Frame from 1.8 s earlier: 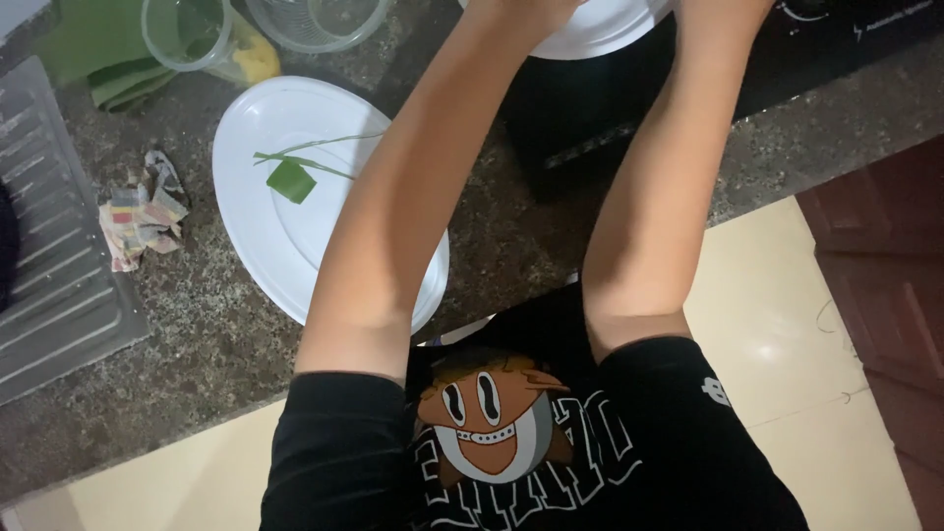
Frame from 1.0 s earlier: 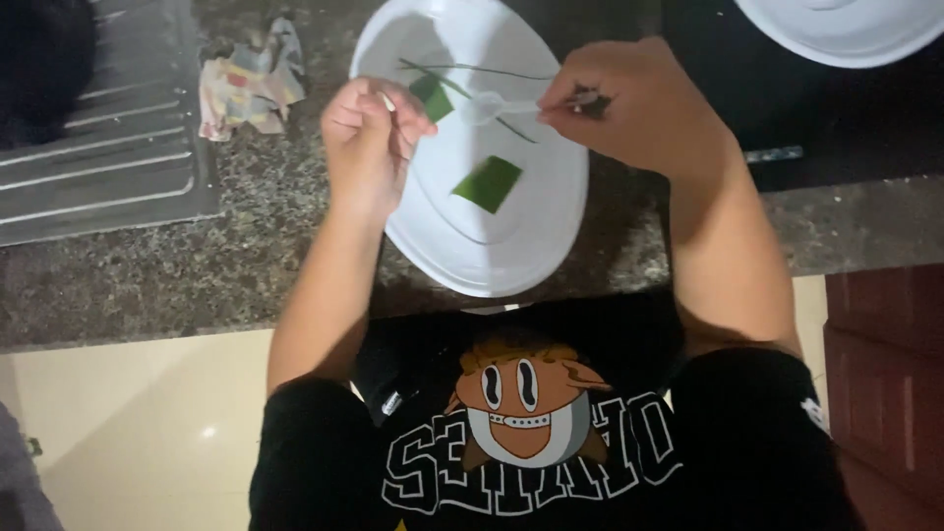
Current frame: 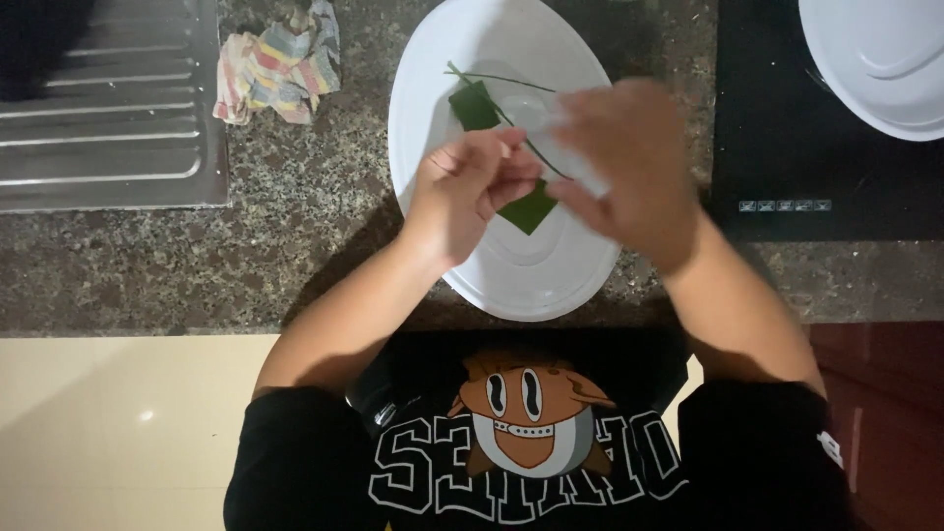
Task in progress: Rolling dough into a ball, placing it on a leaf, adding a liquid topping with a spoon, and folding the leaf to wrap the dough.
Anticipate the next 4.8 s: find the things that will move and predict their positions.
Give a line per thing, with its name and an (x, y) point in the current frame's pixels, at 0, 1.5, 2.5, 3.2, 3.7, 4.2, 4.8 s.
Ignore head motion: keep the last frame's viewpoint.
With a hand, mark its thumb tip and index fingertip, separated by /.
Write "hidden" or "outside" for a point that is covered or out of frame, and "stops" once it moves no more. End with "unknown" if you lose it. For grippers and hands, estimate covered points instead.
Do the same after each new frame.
left hand: (486, 142)/(511, 152) (402, 130)/(473, 124) (511, 245)/(461, 171) (449, 132)/(523, 122) (431, 137)/(514, 101) (404, 129)/(486, 175) (420, 125)/(508, 153)
right hand: (543, 168)/(558, 136) (478, 324)/(430, 239) (652, 103)/(627, 80) (499, 236)/(474, 190) (486, 230)/(458, 221) (482, 269)/(447, 229) (477, 272)/(440, 222)

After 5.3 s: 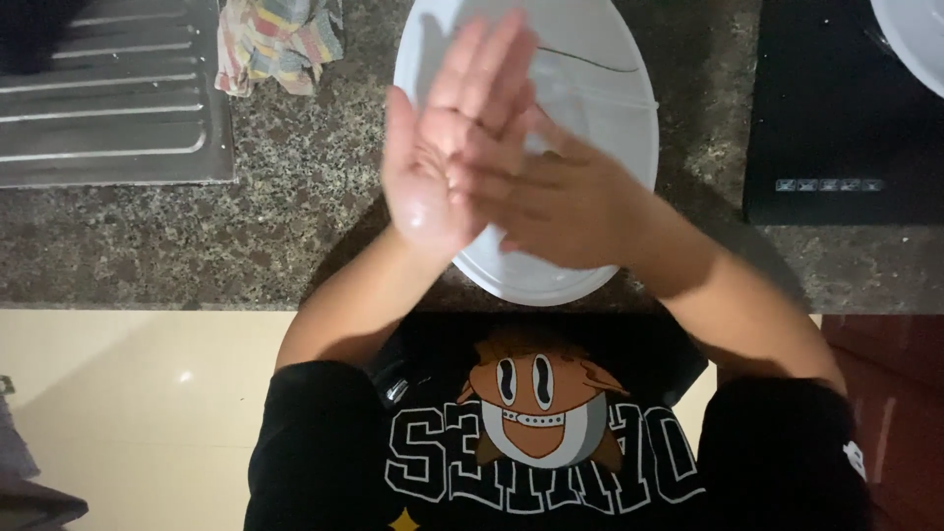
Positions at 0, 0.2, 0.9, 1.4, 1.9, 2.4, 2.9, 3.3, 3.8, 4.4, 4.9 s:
clear plastic spoon: (599, 103) hidden hidden hidden (548, 154) (530, 183) (534, 172) (619, 96) (655, 66) (628, 79) (621, 74)
small white dough ball: hidden (473, 165) (435, 154) (443, 145) (453, 154) (450, 155) (445, 163) (525, 97) (558, 67) (526, 109) (520, 93)
square green leaf piece: hidden hidden (528, 184) (528, 184) (528, 184) (528, 184) (528, 184) (528, 184) (539, 186) (527, 106) (517, 101)
left hand: (389, 100)/(475, 47) (424, 76)/(526, 30) (347, 75)/(439, 38) (325, 97)/(419, 13) (353, 122)/(435, 26) (364, 126)/(398, 27) (369, 115)/(411, 37) (461, 82)/(478, 65) (541, 187)/(529, 179) (523, 150)/(521, 83) (516, 160)/(515, 78)
right hand: (496, 245)/(449, 187) (491, 170)/(466, 146) (579, 110)/(594, 87) (654, 54)/(664, 108) (563, 153)/(556, 156) (538, 178)/(531, 190) (540, 162)/(529, 166) (642, 84)/(628, 92) (698, 50)/(691, 64) (655, 59)/(654, 64) (651, 62)/(648, 65)

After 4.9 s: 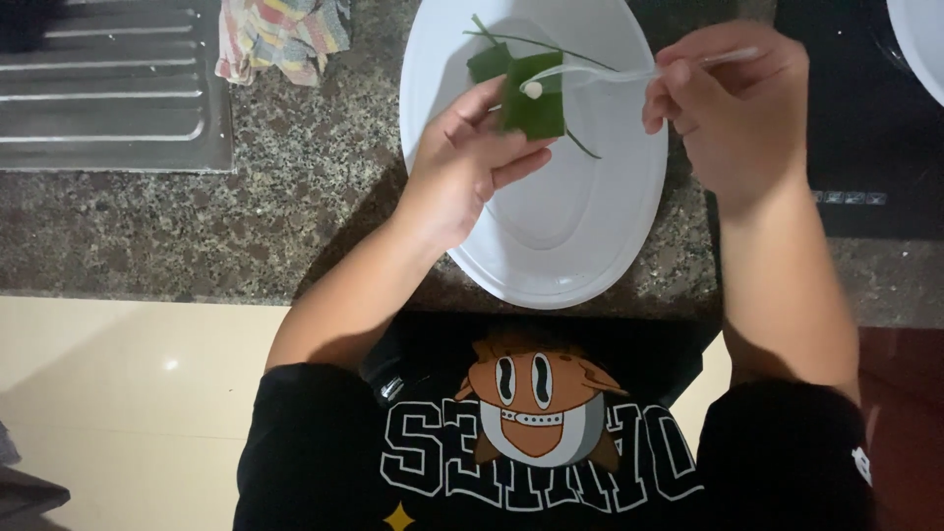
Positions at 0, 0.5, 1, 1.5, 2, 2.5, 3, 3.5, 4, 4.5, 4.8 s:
clear plastic spoon: (637, 74) (627, 85) (614, 89) (605, 89) (603, 83) (606, 77) (607, 88) (656, 42) (620, 92) hidden hidden
small white dough ball: (533, 89) (522, 98) (514, 109) (515, 110) (514, 97) (507, 85) (502, 95) (520, 118) (537, 140) (555, 165) (551, 157)
square green leaf piece: (534, 97) (523, 98) (513, 97) (509, 105) (505, 100) (500, 94) (500, 97) (516, 114) (533, 130) (561, 156) (553, 156)
left hand: (526, 158)/(528, 73) (494, 112)/(514, 81) (498, 104)/(505, 82) (496, 111)/(506, 91) (498, 106)/(512, 82) (502, 107)/(509, 68) (505, 111)/(505, 70) (520, 125)/(525, 76) (536, 154)/(531, 87) (556, 179)/(561, 110) (550, 163)/(556, 110)
right hand: (669, 63)/(665, 66) (651, 77)/(653, 81) (642, 77)/(630, 90) (631, 78)/(625, 81) (637, 75)/(626, 75) (645, 64)/(627, 74) (639, 73)/(624, 80) (717, 17)/(698, 40) (633, 75)/(654, 72) (562, 157)/(575, 146) (563, 152)/(573, 149)

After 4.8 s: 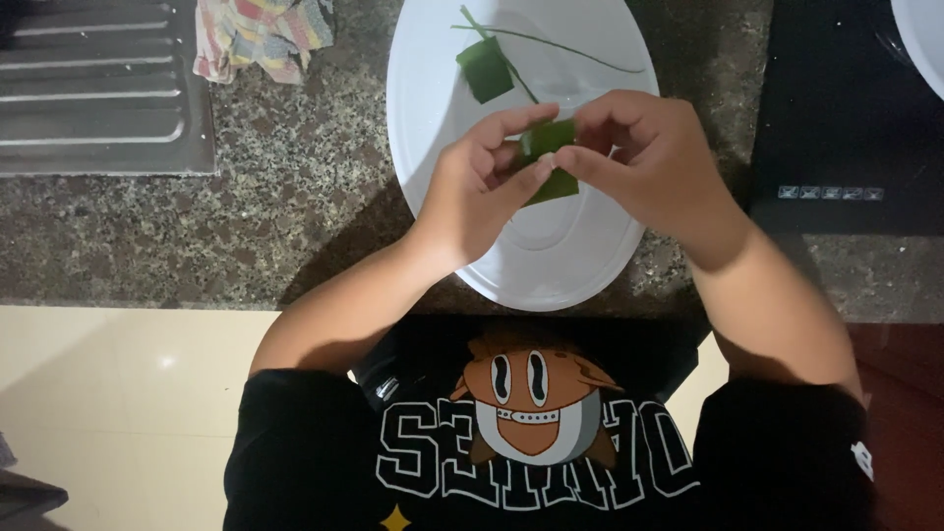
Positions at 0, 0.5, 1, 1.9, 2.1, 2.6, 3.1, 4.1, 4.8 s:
left hand: (546, 166)/(552, 110) (549, 168)/(543, 106) (546, 162)/(531, 112) (553, 169)/(540, 122) (559, 177)/(546, 121) (542, 158)/(535, 120) (544, 160)/(537, 118) (557, 175)/(541, 120) (545, 160)/(534, 125)
right hand: (560, 153)/(570, 150) (555, 151)/(566, 151) (554, 152)/(567, 160) (548, 158)/(557, 160) (550, 159)/(560, 167) (549, 164)/(559, 164) (547, 169)/(557, 165) (551, 160)/(556, 161) (555, 159)/(548, 161)

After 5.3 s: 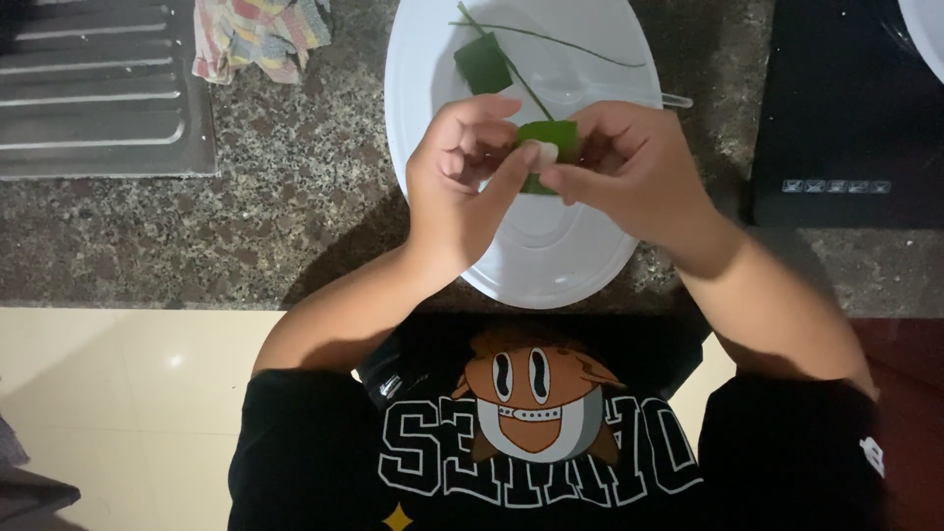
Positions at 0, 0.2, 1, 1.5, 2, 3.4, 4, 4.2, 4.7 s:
clear plastic spoon: (614, 91) (614, 91) (614, 91) hidden hidden (666, 55) (615, 101) (614, 102) (611, 108)
small white dough ball: (543, 153) (548, 152) (549, 156) (565, 158) (565, 130) (531, 124) (538, 149) (534, 151) (533, 140)
square green leaf piece: (547, 156) (552, 155) (561, 155) (569, 164) (562, 136) (531, 127) (534, 149) (533, 151) (531, 140)
left hand: (534, 150)/(515, 113) (535, 152)/(515, 117) (559, 180)/(537, 116) (559, 181)/(546, 119) (527, 153)/(560, 101) (502, 101)/(539, 93) (513, 110)/(551, 115) (515, 116)/(553, 113) (507, 109)/(548, 94)
right hand: (544, 164)/(558, 168) (543, 161)/(558, 172) (548, 153)/(561, 158) (577, 126)/(575, 134) (589, 106)/(597, 121) (710, 3)/(667, 46) (607, 71)/(590, 107) (620, 66)/(581, 107) (634, 71)/(583, 107)

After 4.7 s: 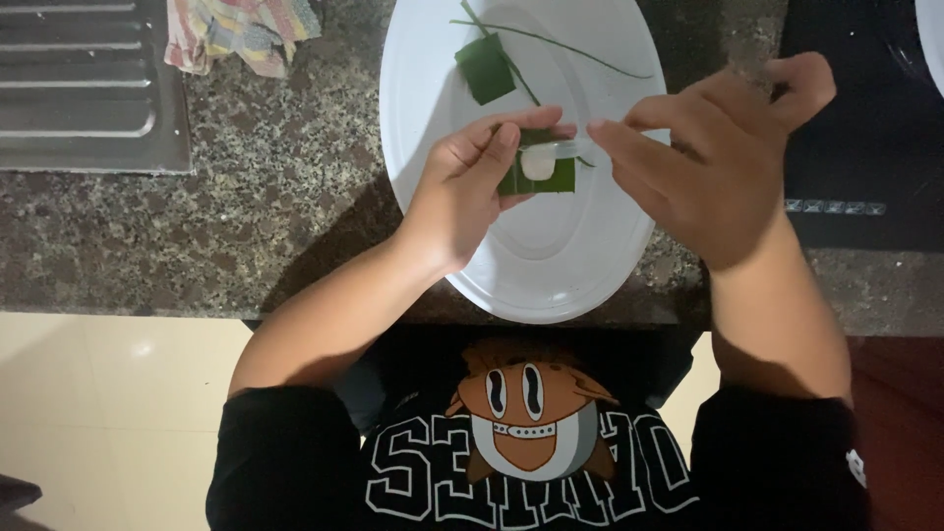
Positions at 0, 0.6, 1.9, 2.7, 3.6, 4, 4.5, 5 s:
clear plastic spoon: (627, 139) (625, 136) (624, 138) (679, 151) (638, 128) (642, 131) (644, 132) (640, 139)
small white dough ball: (538, 162) (539, 164) (539, 165) (579, 198) (552, 153) stops
square green leaf piece: (537, 162) (538, 165) (538, 164) (577, 201) (551, 156) stops
left hand: (513, 130)/(556, 115) (510, 129)/(556, 119) (508, 131)/(555, 124) (547, 188)/(585, 143) (517, 152)/(550, 119) (523, 146)/(563, 118) stops
right hand: (649, 98)/(594, 132) (647, 104)/(593, 139) (607, 105)/(584, 149) (613, 173)/(622, 193) (660, 78)/(615, 114) (659, 85)/(618, 119) (638, 95)/(626, 124) (634, 98)/(622, 127)

